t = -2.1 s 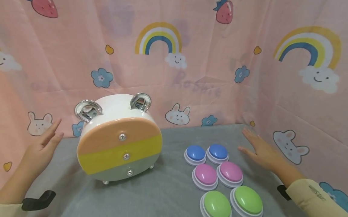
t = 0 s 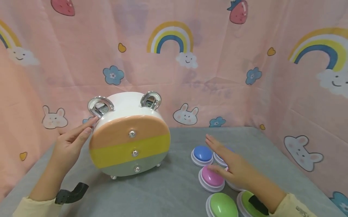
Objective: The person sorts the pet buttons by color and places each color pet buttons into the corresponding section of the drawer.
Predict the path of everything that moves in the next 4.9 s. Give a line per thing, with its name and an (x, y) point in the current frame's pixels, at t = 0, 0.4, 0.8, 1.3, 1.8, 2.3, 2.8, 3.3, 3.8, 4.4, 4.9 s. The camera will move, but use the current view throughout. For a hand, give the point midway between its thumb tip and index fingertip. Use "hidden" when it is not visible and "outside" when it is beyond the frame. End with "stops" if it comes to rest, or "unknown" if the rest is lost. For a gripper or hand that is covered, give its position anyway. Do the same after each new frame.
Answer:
right hand: (211, 152) (203, 155) (190, 156) (179, 156) (170, 152) (163, 150) (155, 149) (149, 145) (146, 140) (141, 136) (138, 133)

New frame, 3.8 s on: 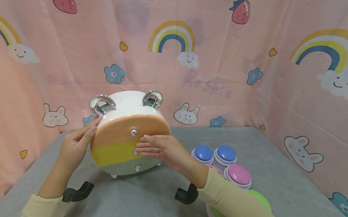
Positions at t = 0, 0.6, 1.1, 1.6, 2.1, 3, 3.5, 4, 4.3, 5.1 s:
orange drawer with silver knob: (132, 128) (132, 128) (132, 128) (132, 128) (132, 130) (133, 137) (134, 143) (134, 147) (134, 149) (135, 154)
right hand: (147, 139) (143, 135) (140, 132) (137, 132) (138, 133) (140, 143) (141, 151) (141, 158) (141, 160) (143, 168)

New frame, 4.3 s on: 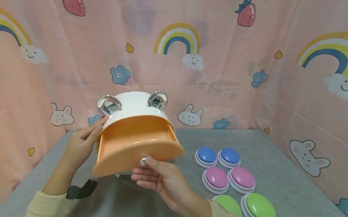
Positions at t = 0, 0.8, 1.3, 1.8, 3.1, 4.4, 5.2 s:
orange drawer with silver knob: (139, 149) (140, 154) (141, 155) (142, 157) stops
right hand: (146, 160) (148, 168) (150, 170) (152, 173) stops

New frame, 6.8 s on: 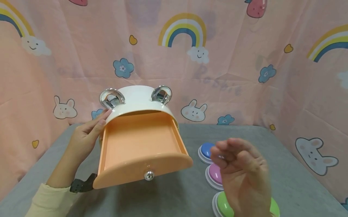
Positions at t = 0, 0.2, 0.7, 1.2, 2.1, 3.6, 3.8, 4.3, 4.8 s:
blue pet button: (207, 153) (207, 153) (207, 153) (207, 153) (207, 153) (209, 153) (210, 149) (212, 142) (209, 138)
right hand: (235, 144) (262, 126) (224, 119) (218, 127) (213, 143) (211, 149) (213, 145) (215, 138) (214, 132)

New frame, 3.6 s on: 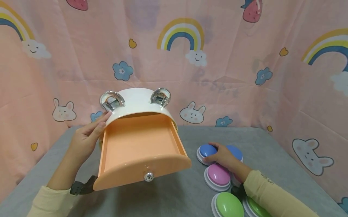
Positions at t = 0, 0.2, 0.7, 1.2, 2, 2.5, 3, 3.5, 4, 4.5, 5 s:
blue pet button: (208, 153) (209, 150) (210, 143) (208, 138) (199, 132) (191, 129) (177, 128) (161, 131) (142, 132) (132, 141) (127, 149)
right hand: (210, 151) (211, 147) (213, 139) (212, 133) (204, 126) (196, 123) (181, 123) (165, 125) (146, 128) (136, 136) (131, 144)

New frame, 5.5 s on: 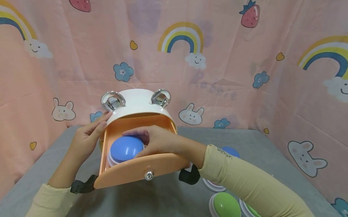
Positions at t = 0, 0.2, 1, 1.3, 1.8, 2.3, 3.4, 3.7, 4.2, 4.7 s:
right hand: (132, 146) (131, 148) (131, 149) (132, 149) (149, 141) (175, 138) (210, 133) (219, 132) (226, 132) (230, 131)

